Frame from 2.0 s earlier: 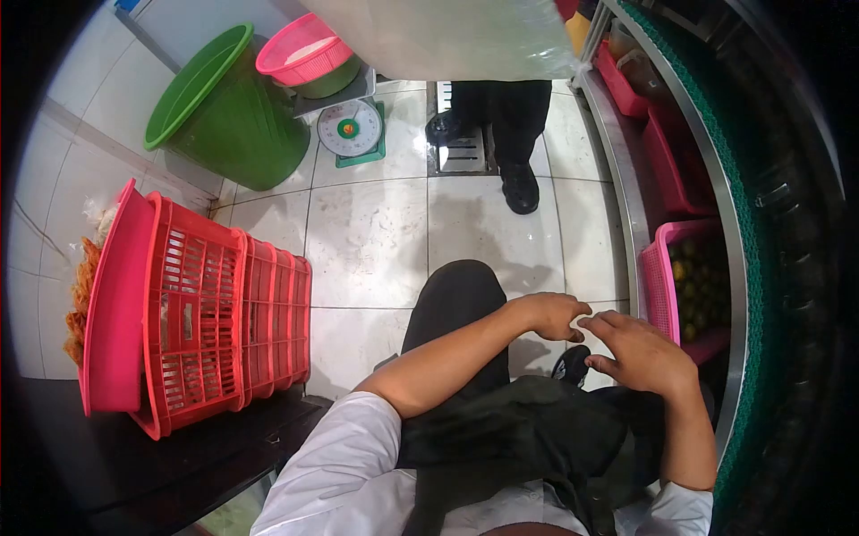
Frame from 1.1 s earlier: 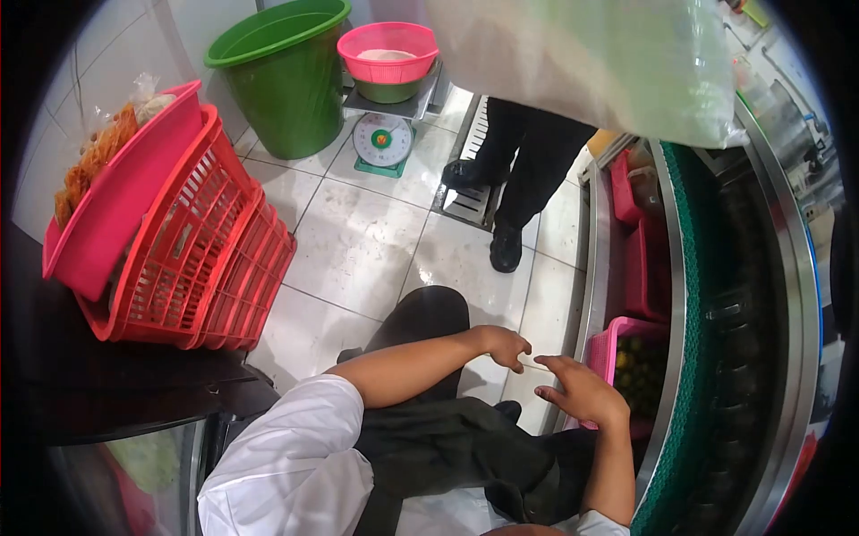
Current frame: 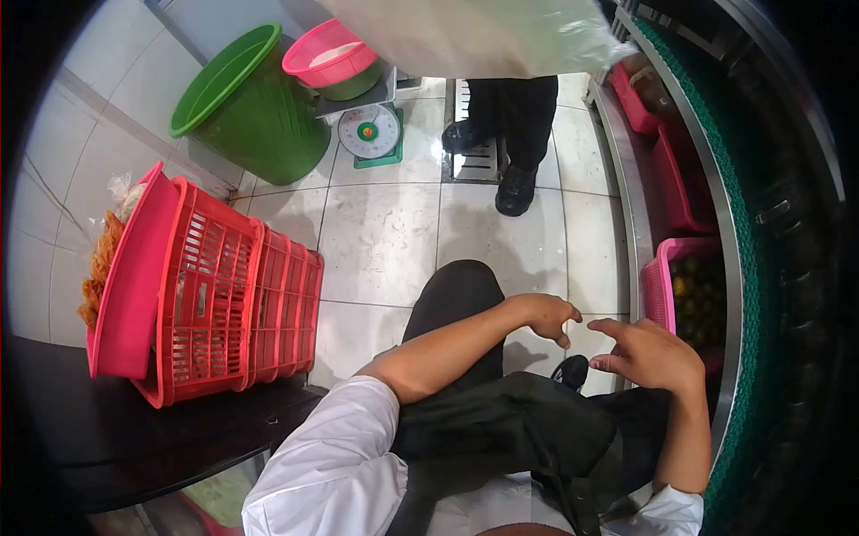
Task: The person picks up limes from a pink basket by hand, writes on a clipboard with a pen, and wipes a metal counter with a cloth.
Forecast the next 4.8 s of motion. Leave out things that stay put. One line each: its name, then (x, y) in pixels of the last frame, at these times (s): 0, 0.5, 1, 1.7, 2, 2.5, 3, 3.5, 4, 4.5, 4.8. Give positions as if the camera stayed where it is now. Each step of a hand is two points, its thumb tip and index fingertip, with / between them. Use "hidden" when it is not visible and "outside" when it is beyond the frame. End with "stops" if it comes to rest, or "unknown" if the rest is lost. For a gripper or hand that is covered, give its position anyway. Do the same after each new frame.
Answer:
left hand: (561, 349)/(577, 321) (564, 334)/(575, 302) (564, 336)/(573, 306) (565, 332)/(576, 300) (485, 281)/(490, 271) (421, 312)/(446, 320) (417, 286)/(445, 297) (510, 315)/(511, 280) (509, 307)/(509, 273) (514, 307)/(515, 274) (516, 307)/(517, 276)
right hand: (591, 367)/(595, 325) (592, 364)/(597, 324) (597, 357)/(596, 313) (594, 364)/(597, 326) (603, 356)/(607, 317) (591, 347)/(596, 310) (590, 347)/(594, 310) stops

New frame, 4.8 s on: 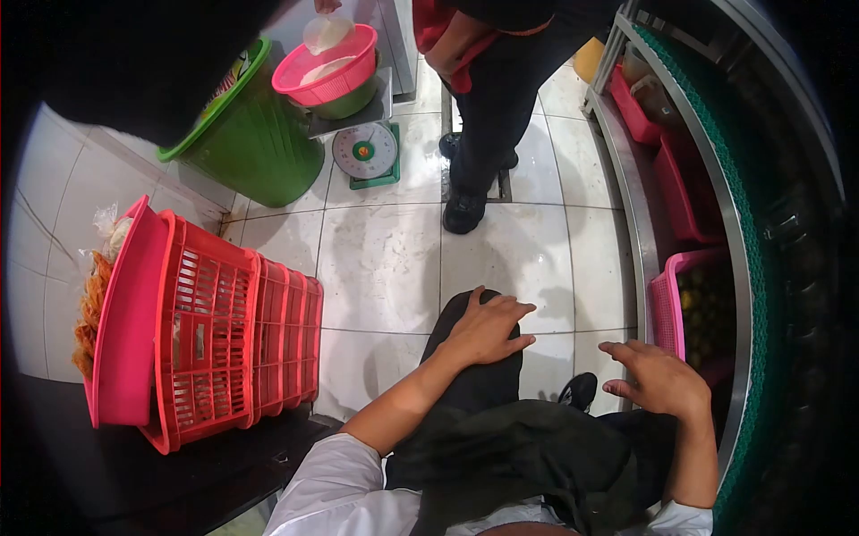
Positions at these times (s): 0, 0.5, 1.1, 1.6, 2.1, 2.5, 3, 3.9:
right hand: (608, 389)/(609, 347) (608, 390)/(608, 349) (605, 396)/(607, 356) (608, 400)/(603, 359) (605, 398)/(604, 360) (607, 393)/(607, 352) (623, 385)/(621, 340) (707, 426)/(717, 415)

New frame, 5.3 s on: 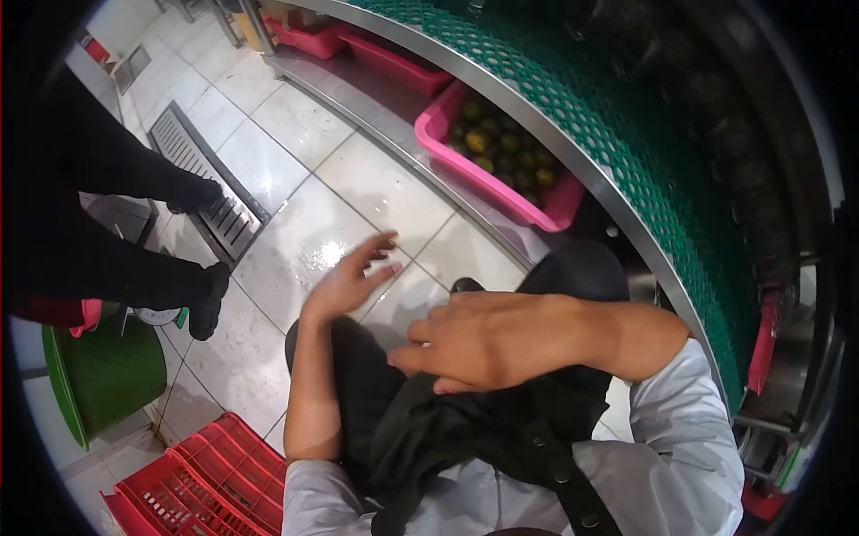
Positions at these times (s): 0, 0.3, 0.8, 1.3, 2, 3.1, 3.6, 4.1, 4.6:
left hand: (395, 269)/(393, 236) (367, 361)/(351, 334) (371, 339)/(361, 310) (352, 346)/(348, 313) (362, 340)/(355, 310) (342, 323)/(333, 292) (335, 348)/(328, 318) (365, 344)/(364, 316) (362, 335)/(361, 313)
right hand: (445, 386)/(414, 355) (472, 252)/(434, 204) (477, 301)/(441, 255) (439, 310)/(416, 269) (447, 280)/(423, 252) (284, 475)/(250, 458) (447, 413)/(410, 399) (485, 406)/(470, 384) (480, 411)/(458, 377)

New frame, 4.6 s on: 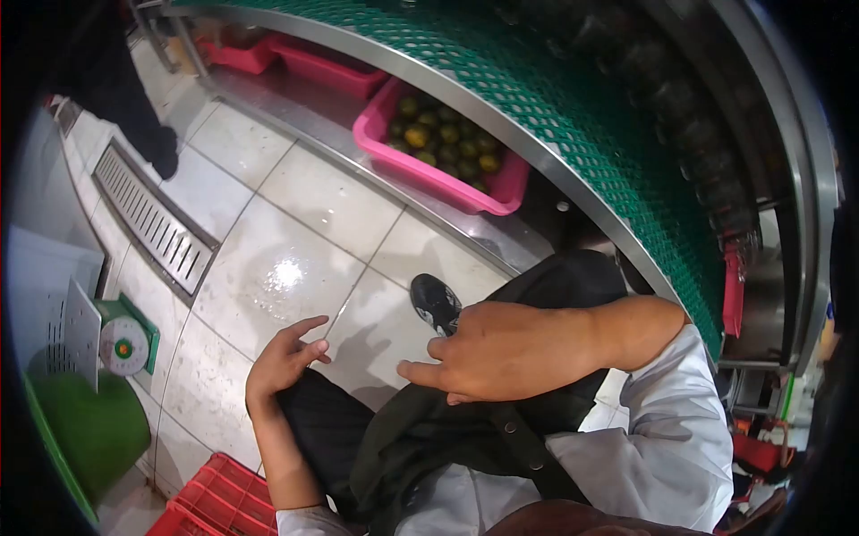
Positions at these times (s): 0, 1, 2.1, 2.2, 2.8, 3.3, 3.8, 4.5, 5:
left hand: (329, 344)/(325, 323) (272, 321)/(250, 291) (278, 315)/(267, 292) (273, 318)/(263, 295) (271, 312)/(265, 302) (310, 378)/(289, 341) (414, 488)/(400, 482) unknown
right hand: (462, 396)/(432, 366) (342, 268)/(323, 234) (373, 302)/(344, 259) (367, 307)/(337, 266) (389, 395)/(392, 388) (396, 426)/(394, 420) (479, 430)/(474, 424) unknown

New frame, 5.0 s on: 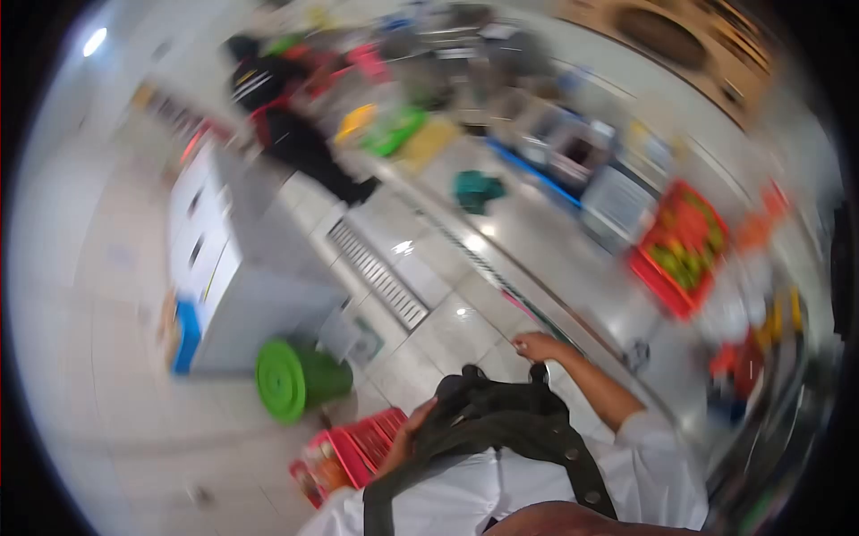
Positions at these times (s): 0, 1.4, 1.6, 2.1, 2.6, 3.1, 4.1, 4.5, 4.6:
left hand: (437, 397)/(445, 398) (288, 327)/(290, 332) (240, 307)/(235, 313) (211, 274)/(205, 285) (211, 284)/(206, 290) stops
right hand: (515, 353)/(511, 344) (301, 223)/(303, 225) (229, 221)/(231, 222) (207, 248)/(205, 249) (200, 262)/(197, 266) (200, 267)/(198, 270) (207, 284)/(204, 290) (211, 271)/(209, 277) (211, 271)/(209, 277)

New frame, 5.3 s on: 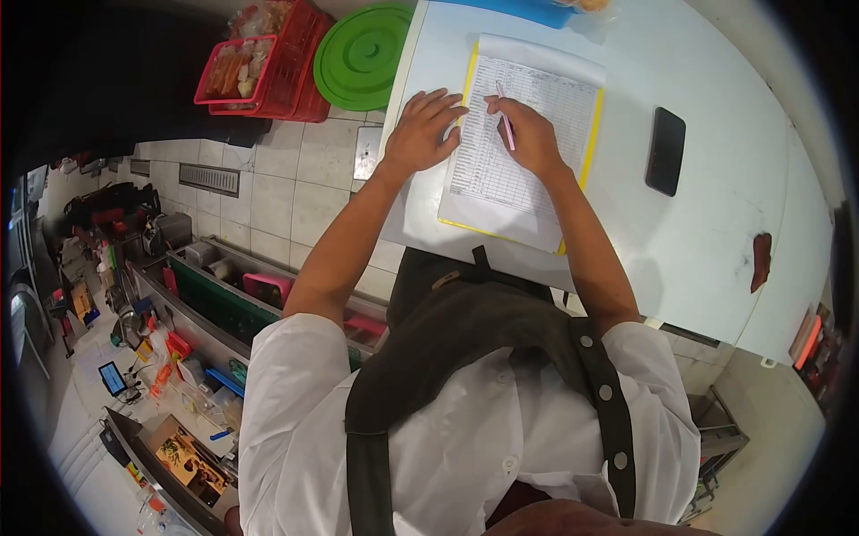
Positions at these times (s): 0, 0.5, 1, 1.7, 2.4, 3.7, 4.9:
pink pen: (506, 121) (494, 128) (538, 149) (543, 151) (580, 111) (569, 105) (570, 107)
left hand: (453, 130)/(465, 109) (459, 129)/(472, 100) (470, 131)/(472, 98) stops
right hand: (504, 123)/(492, 109) (497, 137)/(487, 124) (537, 153)/(532, 138) (542, 156)/(537, 139) (548, 102)/(551, 104) (536, 104)/(541, 107) (537, 106)/(540, 108)

